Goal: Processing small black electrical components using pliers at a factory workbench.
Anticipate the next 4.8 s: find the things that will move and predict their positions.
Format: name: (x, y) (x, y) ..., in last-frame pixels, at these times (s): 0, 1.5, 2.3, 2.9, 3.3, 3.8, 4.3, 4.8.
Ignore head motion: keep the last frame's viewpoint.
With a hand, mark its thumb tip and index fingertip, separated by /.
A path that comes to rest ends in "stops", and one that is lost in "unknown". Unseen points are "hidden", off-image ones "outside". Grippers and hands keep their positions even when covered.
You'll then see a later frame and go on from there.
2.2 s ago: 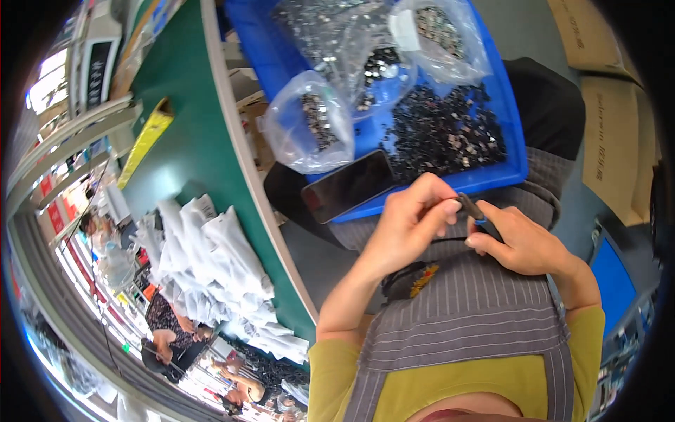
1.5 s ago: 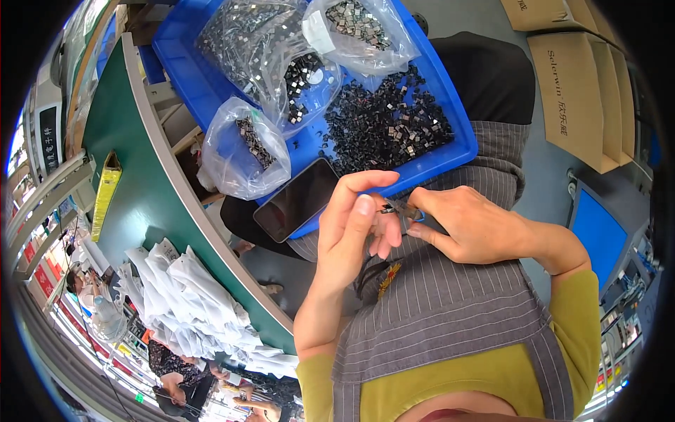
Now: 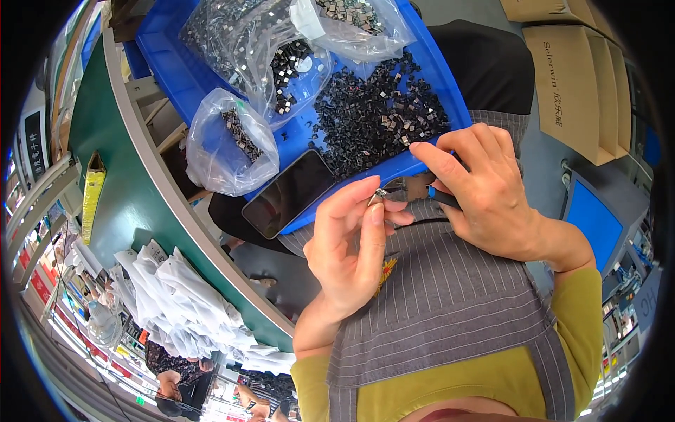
cutting pliers with black and blue handles: (429, 192) (423, 198) (424, 203) (421, 196) (421, 205) (422, 200) (419, 206) (424, 202)
right hand: (451, 184)/(420, 148) (436, 188)/(437, 183) (425, 216)/(426, 193) (433, 188)/(433, 183) (432, 209)/(428, 192) (424, 214)/(427, 190) (425, 212)/(428, 198) (418, 240)/(415, 233)

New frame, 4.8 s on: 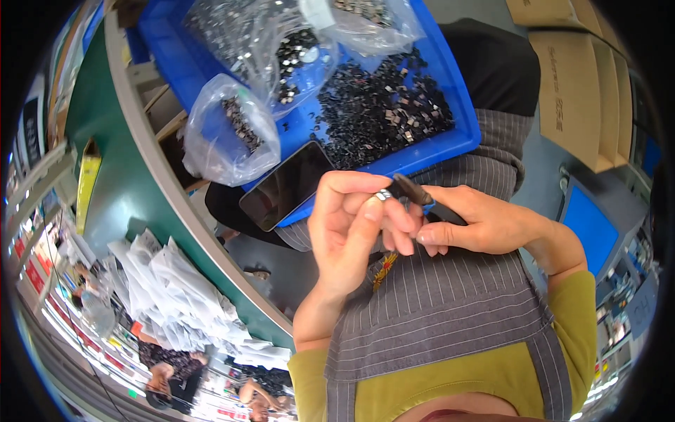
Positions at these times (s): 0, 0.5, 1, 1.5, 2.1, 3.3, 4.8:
cutting pliers with black and blue handles: (426, 200) (438, 143) (406, 128) (409, 151) (420, 153) (375, 151) (406, 209)
small black and silver electrical component: (383, 195) hidden hidden hidden hidden hidden (352, 224)
left hand: (375, 202)/(378, 179) (363, 160)/(365, 152) (338, 163)/(343, 154) (343, 169)/(353, 156) (342, 175)/(343, 167) (310, 207)/(317, 199) (332, 229)/(346, 203)
right hand: (419, 237)/(416, 231) (431, 172)/(418, 158) (420, 164)/(410, 143) (433, 153)/(409, 132) (422, 160)/(399, 137) (391, 164)/(371, 139) (434, 190)/(398, 165)

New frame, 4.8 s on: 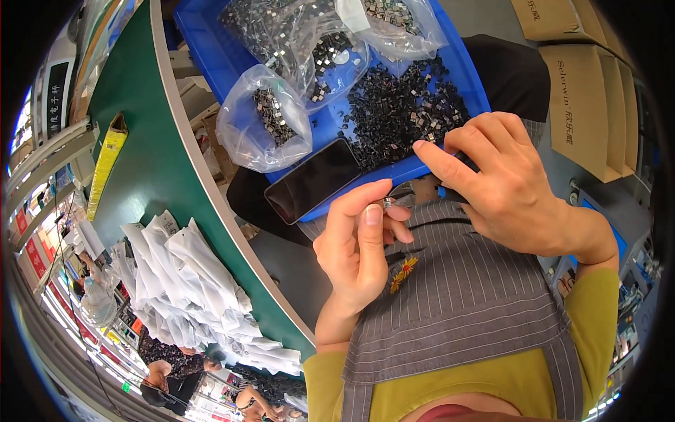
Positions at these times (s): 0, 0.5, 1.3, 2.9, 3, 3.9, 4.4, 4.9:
cutting pliers with black and blue handles: (438, 191) (432, 194) (424, 196) (422, 192) (427, 191) (421, 195) stops
small black and silver electrical component: (388, 202) (388, 201) (382, 203) (371, 200) stops
left hand: (370, 203)/(381, 181) (372, 204)/(381, 183) (367, 204)/(375, 186) (358, 204)/(361, 181) (351, 205)/(358, 178) (360, 201)/(364, 180) (357, 203)/(362, 182) (349, 203)/(352, 178)
right hand: (463, 175)/(432, 146) (459, 178)/(428, 149) (456, 184)/(430, 157) (454, 183)/(431, 157) (456, 182)/(431, 153) (449, 181)/(426, 153) (448, 181)/(420, 154) (431, 206)/(425, 182)

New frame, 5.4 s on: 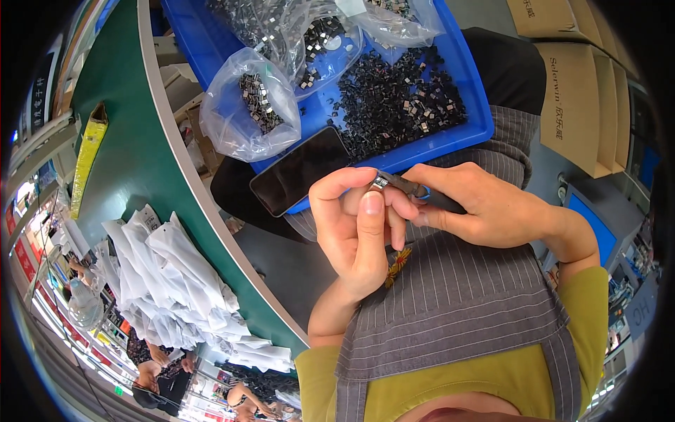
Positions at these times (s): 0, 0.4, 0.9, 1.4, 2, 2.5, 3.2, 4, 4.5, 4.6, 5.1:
cutting pliers with black and blue handles: (423, 193) (428, 196) (428, 198) (430, 197) (446, 183) (471, 127) (453, 109) (451, 116) (443, 170) stops
small black and silver electrical component: (379, 184) (387, 191) (391, 188) (397, 188) (416, 174) (417, 171) hidden hidden hidden hidden hidden
left hand: (370, 196)/(363, 166) (379, 200)/(365, 155) (384, 190)/(382, 151) (387, 187)/(388, 180) (409, 180)/(404, 170) (405, 176)/(406, 169) (275, 128)/(265, 114) (345, 78)/(335, 65) (410, 173)/(400, 153) (413, 178)/(405, 156) (413, 177)/(405, 155)
right hand: (417, 216)/(405, 191) (424, 228)/(410, 202) (423, 228)/(409, 200) (425, 227)/(420, 216) (441, 217)/(422, 203) (449, 140)/(435, 124) (435, 114)/(425, 96) (433, 121)/(425, 103) (428, 183)/(411, 144) stops

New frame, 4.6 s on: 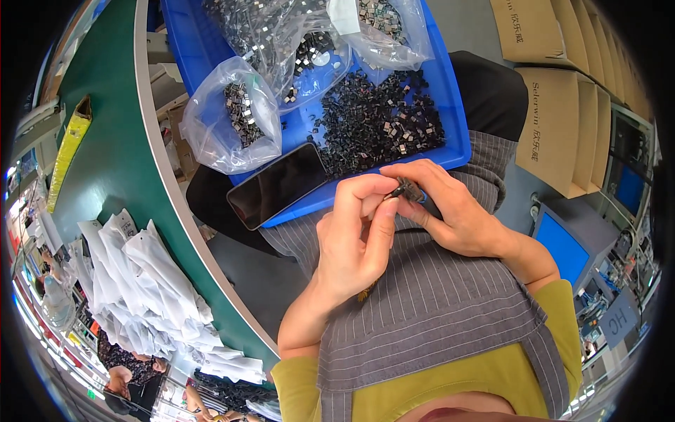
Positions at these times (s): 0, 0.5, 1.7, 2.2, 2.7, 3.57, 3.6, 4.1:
cutting pliers with black and blue handles: (421, 197) (420, 197) (415, 210) (416, 216) (418, 217) (416, 211) (416, 212) (423, 221)
small black and silver electrical component: (392, 193) (394, 192) (393, 192) (393, 204) (394, 204) (389, 195) (389, 196) (390, 211)
left hand: (391, 203)/(384, 182) (391, 201)/(384, 181) (392, 197)/(402, 180) (391, 205)/(389, 169) (382, 203)/(374, 189) (383, 190)/(374, 183) (382, 192)/(374, 185) (390, 209)/(387, 204)
right hand: (406, 210)/(390, 171) (402, 208)/(389, 168) (401, 221)/(398, 199) (410, 232)/(406, 216) (413, 237)/(403, 217) (407, 237)/(401, 212) (407, 237)/(402, 214) (418, 241)/(410, 222)

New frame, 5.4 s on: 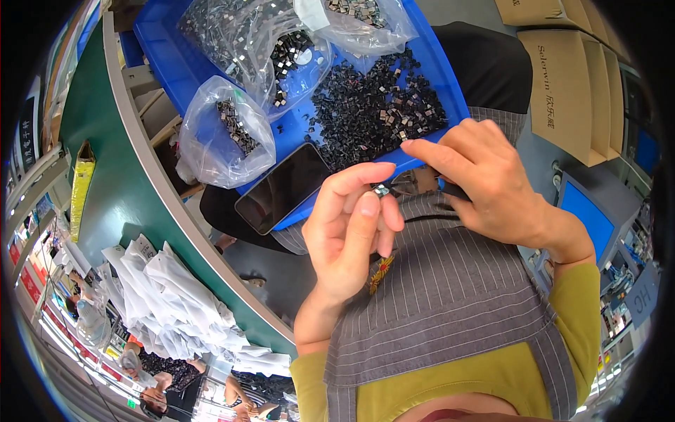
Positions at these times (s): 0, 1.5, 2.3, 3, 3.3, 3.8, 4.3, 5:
cutting pliers with black and blue handles: (439, 184) (430, 205) (424, 211) (423, 211) (422, 209) (418, 206) (428, 185) (423, 184)
small black and silver electrical component: (381, 190) (381, 219) (378, 222) (379, 223) (378, 218) (375, 214) (359, 199) (357, 198)
left hand: (363, 198)/(378, 163) (368, 221)/(399, 182) (366, 223)/(400, 183) (364, 216)/(400, 181) (365, 211)/(401, 179) (360, 209)/(393, 179) (348, 204)/(367, 169) (348, 208)/(348, 178)
right hand: (444, 178)/(417, 148) (446, 186)/(420, 154) (449, 182)/(414, 156) (446, 181)/(414, 154) (446, 172)/(415, 151) (442, 166)/(415, 147) (441, 168)/(405, 132) (448, 168)/(403, 133)

